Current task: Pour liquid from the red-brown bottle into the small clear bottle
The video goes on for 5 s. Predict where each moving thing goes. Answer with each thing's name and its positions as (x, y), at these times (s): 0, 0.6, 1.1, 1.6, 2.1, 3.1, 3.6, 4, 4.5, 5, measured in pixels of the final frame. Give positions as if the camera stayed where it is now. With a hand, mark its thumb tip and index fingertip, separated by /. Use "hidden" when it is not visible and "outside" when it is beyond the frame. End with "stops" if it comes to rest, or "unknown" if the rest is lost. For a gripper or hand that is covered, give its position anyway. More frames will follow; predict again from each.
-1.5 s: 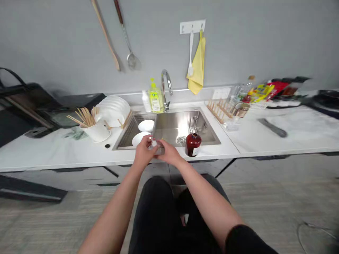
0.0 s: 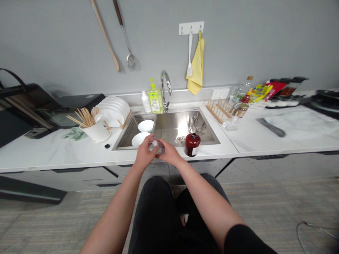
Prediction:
small clear square bottle with pump: (157, 147) (157, 148) (158, 147) (157, 147) (157, 148) (219, 167) (246, 164) (245, 161) (248, 158) (243, 155)
left hand: (157, 147)/(154, 135) (159, 146)/(156, 139) (158, 145)/(155, 139) (158, 147)/(152, 138) (157, 147)/(153, 140) (159, 148)/(161, 144) (156, 141)/(155, 141) (153, 140)/(153, 141) (155, 140)/(155, 141) (155, 140)/(154, 139)
right hand: (154, 156)/(155, 142) (153, 156)/(155, 141) (154, 157)/(155, 141) (153, 157)/(155, 141) (153, 157)/(155, 142) (210, 177)/(218, 154) (239, 173)/(249, 154) (235, 169)/(246, 150) (240, 165)/(250, 147) (236, 164)/(245, 142)

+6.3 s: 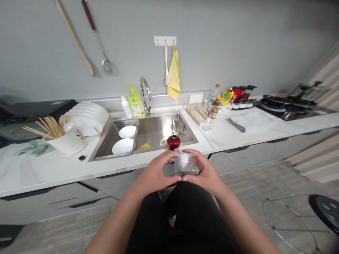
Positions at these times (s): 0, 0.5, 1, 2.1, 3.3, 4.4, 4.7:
small clear square bottle with pump: (185, 164) (111, 163) (54, 163) (58, 164) stops
small clear square bottle: (207, 125) (207, 125) (207, 125) (210, 130) (181, 192) stops
white pump cap with tube: (209, 118) (209, 118) (209, 118) (213, 125) (177, 186) stops
right hand: (182, 180)/(185, 151) (203, 151)/(204, 144) (205, 150)/(207, 145) (205, 129)/(213, 127) (175, 206)/(177, 180) stops

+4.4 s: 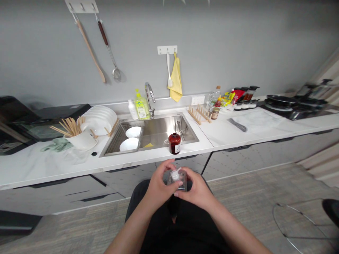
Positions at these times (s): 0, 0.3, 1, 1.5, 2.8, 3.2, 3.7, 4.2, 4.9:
small clear square bottle: (179, 181) (179, 181) (179, 182) (178, 182) (177, 182) (178, 181) (179, 181) (176, 180) (167, 173)
white pump cap with tube: (175, 175) (175, 174) (174, 175) (173, 176) (170, 172) (167, 167) (169, 167) (149, 166) (79, 167)
left hand: (180, 182)/(173, 162) (178, 181)/(173, 163) (177, 181)/(175, 163) (178, 181)/(174, 163) (173, 177)/(171, 165) (170, 170)/(172, 161) (171, 170)/(173, 159) (153, 169)/(147, 164) (82, 166)/(76, 172)
right hand: (175, 193)/(176, 173) (175, 194)/(176, 173) (175, 194)/(175, 173) (174, 195)/(175, 174) (174, 195)/(175, 174) (174, 192)/(176, 173) (175, 191)/(177, 172) (174, 191)/(176, 172) (168, 184)/(169, 168)

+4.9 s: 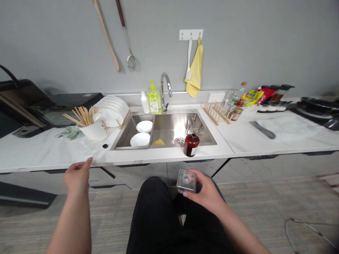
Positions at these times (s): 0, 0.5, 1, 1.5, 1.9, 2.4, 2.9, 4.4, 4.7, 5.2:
red-brown bottle: (191, 145) (191, 145) (191, 145) (191, 145) (191, 145) (191, 145) (192, 142) (182, 123) stops
small clear square bottle: (186, 181) (186, 178) (187, 178) (184, 186) (182, 191) (167, 179) (159, 150) (171, 118) stops
white pump cap with tube: (91, 159) (96, 159) (101, 160) hidden hidden hidden hidden hidden hidden hidden
left hand: (94, 158)/(87, 164) (102, 149)/(95, 157) (108, 155)/(105, 157) (183, 201)/(179, 171) (184, 209)/(178, 179) (168, 189)/(161, 168) (161, 158)/(155, 142) (172, 121)/(169, 113) stops
right hand: (185, 192)/(186, 173) (185, 189)/(187, 170) (186, 189)/(187, 170) (182, 201)/(183, 174) (188, 206)/(188, 172) (192, 157)/(204, 137) (186, 146)/(193, 133) (179, 127)/(179, 116) stops

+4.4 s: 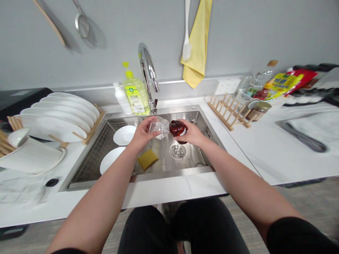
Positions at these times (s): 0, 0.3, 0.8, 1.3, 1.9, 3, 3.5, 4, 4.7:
right hand: (174, 139)/(174, 121) (175, 140)/(173, 123) (175, 141)/(173, 124) (174, 142)/(172, 126) (174, 143)/(172, 128) (174, 144)/(172, 129) (175, 144)/(172, 130) stops

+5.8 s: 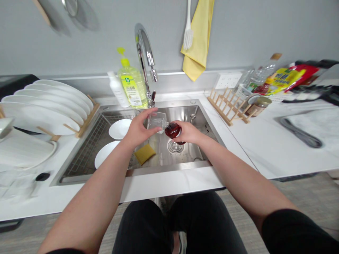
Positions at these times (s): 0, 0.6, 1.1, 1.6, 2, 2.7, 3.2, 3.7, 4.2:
small clear square bottle: (157, 122) (157, 122) (156, 121) (157, 120) (158, 118) (160, 116) (162, 114) (163, 110) (166, 108)
left hand: (163, 129)/(158, 110) (163, 129)/(158, 109) (162, 127)/(157, 106) (163, 126)/(158, 106) (163, 125)/(159, 104) (166, 122)/(163, 101) (167, 121)/(165, 98) (170, 119)/(168, 97) (172, 117)/(172, 95)
right hand: (173, 141)/(169, 127) (172, 141)/(169, 126) (171, 141)/(167, 125) (171, 141)/(167, 125) (171, 140)/(167, 123) (170, 140)/(167, 121) (169, 139)/(167, 120) (169, 139)/(167, 120) (169, 137)/(168, 117)

